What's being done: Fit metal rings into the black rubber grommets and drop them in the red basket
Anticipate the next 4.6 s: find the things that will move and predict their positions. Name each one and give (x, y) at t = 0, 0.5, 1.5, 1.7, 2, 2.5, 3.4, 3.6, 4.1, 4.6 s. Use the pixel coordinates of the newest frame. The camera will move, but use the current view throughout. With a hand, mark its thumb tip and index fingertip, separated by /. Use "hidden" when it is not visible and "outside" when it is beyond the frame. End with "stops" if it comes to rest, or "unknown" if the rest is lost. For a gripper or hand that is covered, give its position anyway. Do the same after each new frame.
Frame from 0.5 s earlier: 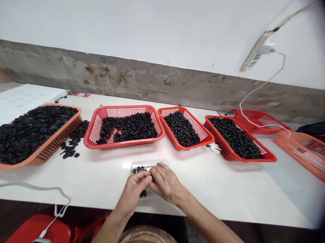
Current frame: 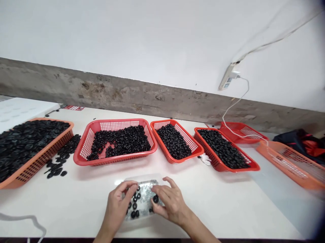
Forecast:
clear plastic tub: (143, 198) (143, 198) (143, 198) (143, 198) (143, 198) (143, 198) (143, 198) (143, 198) (147, 187) (147, 183)
left hand: (136, 185)/(138, 185) (119, 179)/(120, 178) (120, 183)/(122, 179) (117, 185)/(122, 178) (119, 183)/(121, 179) (117, 183)/(120, 178) (121, 185)/(123, 183) (123, 187)/(125, 181) (123, 176)/(125, 181) (135, 163)/(136, 165)
right hand: (155, 194)/(152, 189) (184, 176)/(182, 174) (180, 190)/(177, 190) (179, 191)/(176, 189) (179, 191)/(176, 190) (176, 191)/(178, 190) (179, 195)/(177, 194) (177, 198)/(175, 193) (168, 183)/(167, 179) (154, 181)/(152, 179)

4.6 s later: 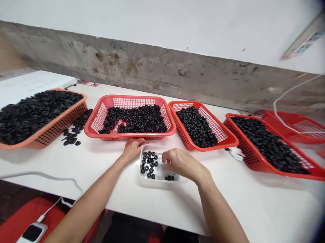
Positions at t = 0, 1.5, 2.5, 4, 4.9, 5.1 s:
black rubber grommet: hidden hidden (158, 139) (150, 144) stops
left hand: (147, 143)/(148, 146) (149, 143)/(147, 148) (148, 140)/(149, 146) (153, 146)/(155, 143) stops
right hand: (167, 166)/(165, 164) (163, 172)/(160, 172) (158, 134)/(162, 145) (167, 159)/(164, 163) (164, 160)/(162, 163) (164, 165)/(163, 164)

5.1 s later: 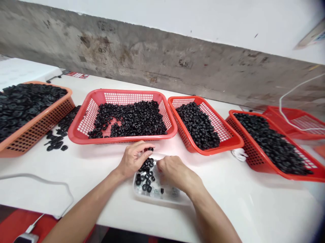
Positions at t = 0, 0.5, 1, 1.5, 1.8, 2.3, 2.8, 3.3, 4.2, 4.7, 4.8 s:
black rubber grommet: (149, 149) (149, 149) (157, 152) (156, 149) (156, 147) (164, 140) (177, 129) hidden hidden hidden hidden
black rubber grommet: hidden hidden hidden hidden hidden hidden (195, 135) (185, 129) (178, 128) (181, 130) (182, 131)
left hand: (151, 151)/(155, 148) (151, 152)/(156, 148) (158, 154)/(157, 137) (159, 148)/(157, 133) (156, 148)/(158, 141) (153, 142)/(153, 140) (181, 124)/(177, 125) (185, 129)/(184, 118) (178, 126)/(176, 114) (182, 127)/(183, 131) (182, 129)/(183, 133)
right hand: (164, 171)/(162, 169) (167, 165)/(164, 169) (162, 147)/(157, 145) (162, 147)/(153, 145) (170, 152)/(156, 145) (155, 173)/(157, 173) (191, 139)/(184, 134) (191, 127)/(183, 126) (180, 131)/(179, 121) (178, 132)/(179, 121) (176, 133)/(178, 119)

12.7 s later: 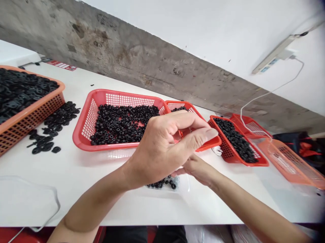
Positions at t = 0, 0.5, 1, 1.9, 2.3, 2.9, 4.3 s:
left hand: (215, 131)/(215, 143) (212, 134)/(209, 143) (208, 144)/(210, 147) (200, 129)/(200, 138) (203, 134)/(208, 136) (202, 138)/(210, 136) (197, 133)/(196, 130)
right hand: (170, 160)/(165, 155) (171, 165)/(170, 166) (177, 155)/(175, 159) (175, 161)/(171, 165) (175, 164)/(170, 167) (163, 169)/(161, 171) (188, 130)/(188, 128)

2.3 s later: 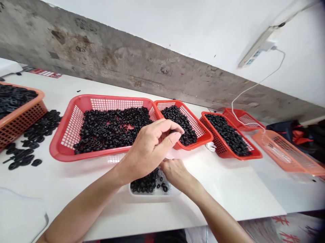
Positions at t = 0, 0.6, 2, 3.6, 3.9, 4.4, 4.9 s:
black rubber grommet: hidden hidden hidden (170, 120) (170, 123) (171, 128) (166, 126)
left hand: (179, 135)/(185, 136) (179, 139)/(187, 136) (176, 134)/(176, 130) (170, 118)/(170, 119) (170, 120)/(170, 123) (171, 128)/(173, 126) (168, 128)/(169, 117)
right hand: (166, 166)/(162, 169) (153, 172)/(151, 175) (167, 131)/(170, 128) (172, 134)/(175, 119) (170, 130)/(164, 118) (172, 130)/(172, 126) (173, 128)/(166, 124)

